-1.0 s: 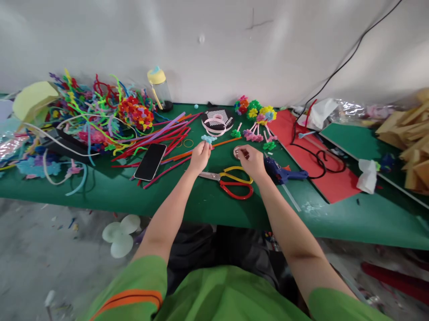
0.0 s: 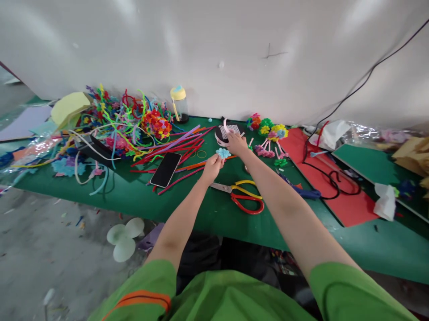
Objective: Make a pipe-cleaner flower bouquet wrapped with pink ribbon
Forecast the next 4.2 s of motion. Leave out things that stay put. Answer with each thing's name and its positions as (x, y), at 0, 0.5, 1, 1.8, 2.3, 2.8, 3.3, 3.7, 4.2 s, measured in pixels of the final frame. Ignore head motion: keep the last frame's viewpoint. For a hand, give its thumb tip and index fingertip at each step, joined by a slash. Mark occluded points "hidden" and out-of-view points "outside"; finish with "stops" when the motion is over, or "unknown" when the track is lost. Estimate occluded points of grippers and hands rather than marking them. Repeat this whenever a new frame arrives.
light blue pipe-cleaner flower: (223, 153) (219, 151) (216, 151) (218, 151) (215, 152) (205, 150) (218, 153) (218, 152) (224, 156)
pink ribbon: (223, 134) (221, 138) (221, 140) (217, 137) (241, 119) (268, 136) (269, 159) (261, 169) (281, 163)
black and white ribbon spool: (229, 133) (223, 136) (223, 145) (229, 155) (222, 150) stops
left hand: (224, 153)/(221, 163) (220, 151)/(219, 161) (219, 151)/(218, 159) (222, 153)/(221, 161) (217, 150)/(217, 160) (208, 151)/(210, 154) (222, 158)/(221, 159) (222, 158)/(220, 161) (234, 159)/(235, 157)
right hand: (228, 144)/(226, 136) (223, 145)/(222, 137) (232, 147)/(226, 147) (217, 136)/(212, 144) (238, 122)/(231, 112) (301, 133)/(292, 115) (283, 152)/(281, 157) (281, 167)/(286, 166) (303, 153)/(307, 152)

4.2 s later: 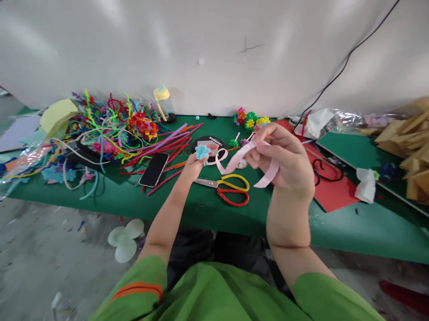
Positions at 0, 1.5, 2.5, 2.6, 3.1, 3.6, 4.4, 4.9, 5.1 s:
light blue pipe-cleaner flower: (202, 152) (219, 152) (216, 154) (216, 154) (215, 153) (222, 157) (232, 160) stops
pink ribbon: (240, 155) (243, 159) (230, 155) (230, 154) (226, 165) (229, 163) (233, 151) stops
left hand: (210, 155)/(213, 152) (223, 154)/(219, 164) (217, 155)/(218, 162) (217, 155)/(218, 162) (216, 153)/(217, 161) (222, 161)/(218, 165) (229, 165)/(226, 171) stops
right hand: (255, 145)/(260, 143) (253, 153)/(236, 159) (223, 176)/(219, 172) (218, 182)/(217, 176) (229, 170)/(225, 168) (228, 166)/(229, 169) (229, 166)/(235, 171) (229, 165)/(232, 169) (229, 165)/(231, 168)

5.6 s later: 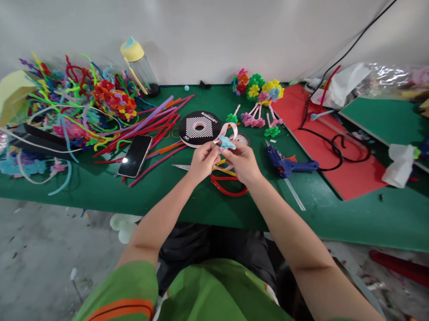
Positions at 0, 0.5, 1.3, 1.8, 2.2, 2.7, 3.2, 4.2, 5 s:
light blue pipe-cleaner flower: (227, 144) (229, 147) (232, 143) (224, 146) (227, 149) (227, 149) (224, 162) (223, 153) (220, 154)
left hand: (222, 146)/(215, 158) (226, 148)/(217, 157) (227, 148)/(224, 153) (222, 144)/(216, 154) (222, 147)/(219, 155) (225, 150)/(219, 157) (227, 163)/(218, 169) (220, 142)/(219, 147) (225, 148)/(220, 148)
right hand: (219, 149)/(219, 145) (222, 154)/(224, 150) (226, 147)/(230, 150) (223, 149)/(225, 151) (224, 150)/(224, 157) (224, 150)/(227, 158) (220, 166)/(223, 163) (232, 149)/(224, 154) (229, 151)/(222, 156)

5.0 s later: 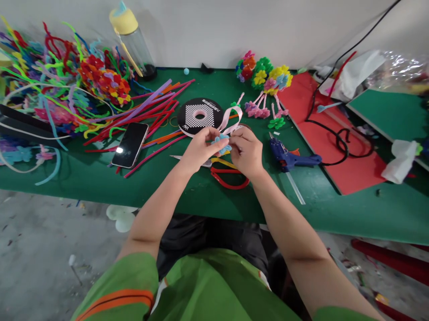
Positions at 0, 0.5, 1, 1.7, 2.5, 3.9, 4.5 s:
light blue pipe-cleaner flower: (223, 144) (222, 143) (222, 145) (229, 137) (232, 137) (234, 137) (228, 135)
left hand: (230, 138)/(223, 138) (227, 151)/(224, 149) (230, 151)/(230, 144) (219, 133)/(222, 129) (229, 139)/(224, 137) (230, 143)/(225, 149) (231, 141)/(227, 139)
right hand: (232, 141)/(225, 147) (231, 142)/(226, 147) (232, 142)/(226, 146) (233, 137)/(231, 144) (231, 138)/(229, 144) (228, 141)/(231, 148) (229, 139)/(234, 147)

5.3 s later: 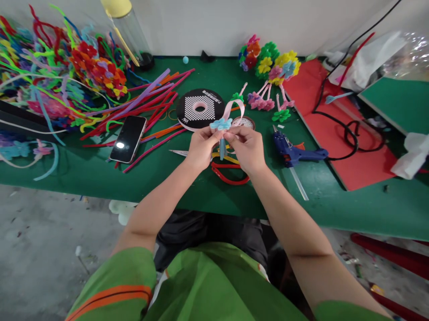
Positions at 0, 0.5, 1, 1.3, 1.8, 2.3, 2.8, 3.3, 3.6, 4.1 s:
light blue pipe-cleaner flower: (221, 126) (224, 130) (223, 140) (224, 124) (223, 124) (223, 126) (223, 146) (223, 123) (221, 124) (219, 125)
pink ribbon: (234, 106) (233, 109) (233, 112) (234, 112) (234, 107) (232, 111) (231, 116) (233, 110) stops
left hand: (227, 126)/(222, 135) (230, 131)/(224, 139) (233, 145)/(226, 145) (229, 130)/(227, 132) (230, 129)/(223, 134) (228, 132)/(225, 138) (231, 153)/(223, 156) (229, 131)/(227, 132) (228, 129)/(223, 132) (227, 130)/(223, 135)
right hand: (222, 132)/(225, 137) (227, 138)/(227, 143) (226, 148)/(224, 152) (225, 132)/(227, 138) (224, 133)/(225, 138) (229, 133)/(225, 143) (228, 153)/(222, 159) (229, 129)/(227, 138) (226, 131)/(225, 138) (230, 128)/(225, 142)

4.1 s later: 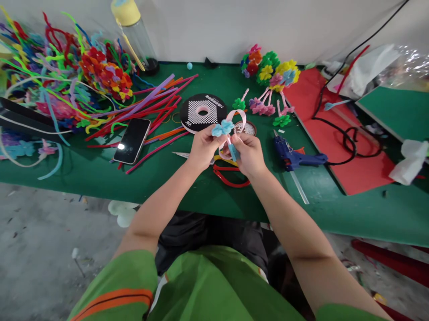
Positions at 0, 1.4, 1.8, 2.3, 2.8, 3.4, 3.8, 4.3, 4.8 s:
light blue pipe-cleaner flower: (223, 129) (216, 125) (206, 120) (216, 125) (218, 129) (224, 136) (225, 140) (226, 127) (220, 127)
left hand: (230, 134)/(226, 139) (225, 129)/(220, 137) (217, 119)/(211, 133) (224, 129)/(215, 141) (228, 132)/(222, 142) (234, 144)/(227, 145) (234, 149)/(225, 152) (232, 135)/(228, 137) (229, 132)/(221, 142)
right hand: (233, 132)/(228, 145) (231, 131)/(235, 139) (231, 140)/(227, 143) (225, 135)/(227, 118) (229, 133)/(230, 138) (229, 143)/(229, 146) (230, 151)/(228, 155) (231, 137)/(230, 142) (232, 132)/(227, 143)

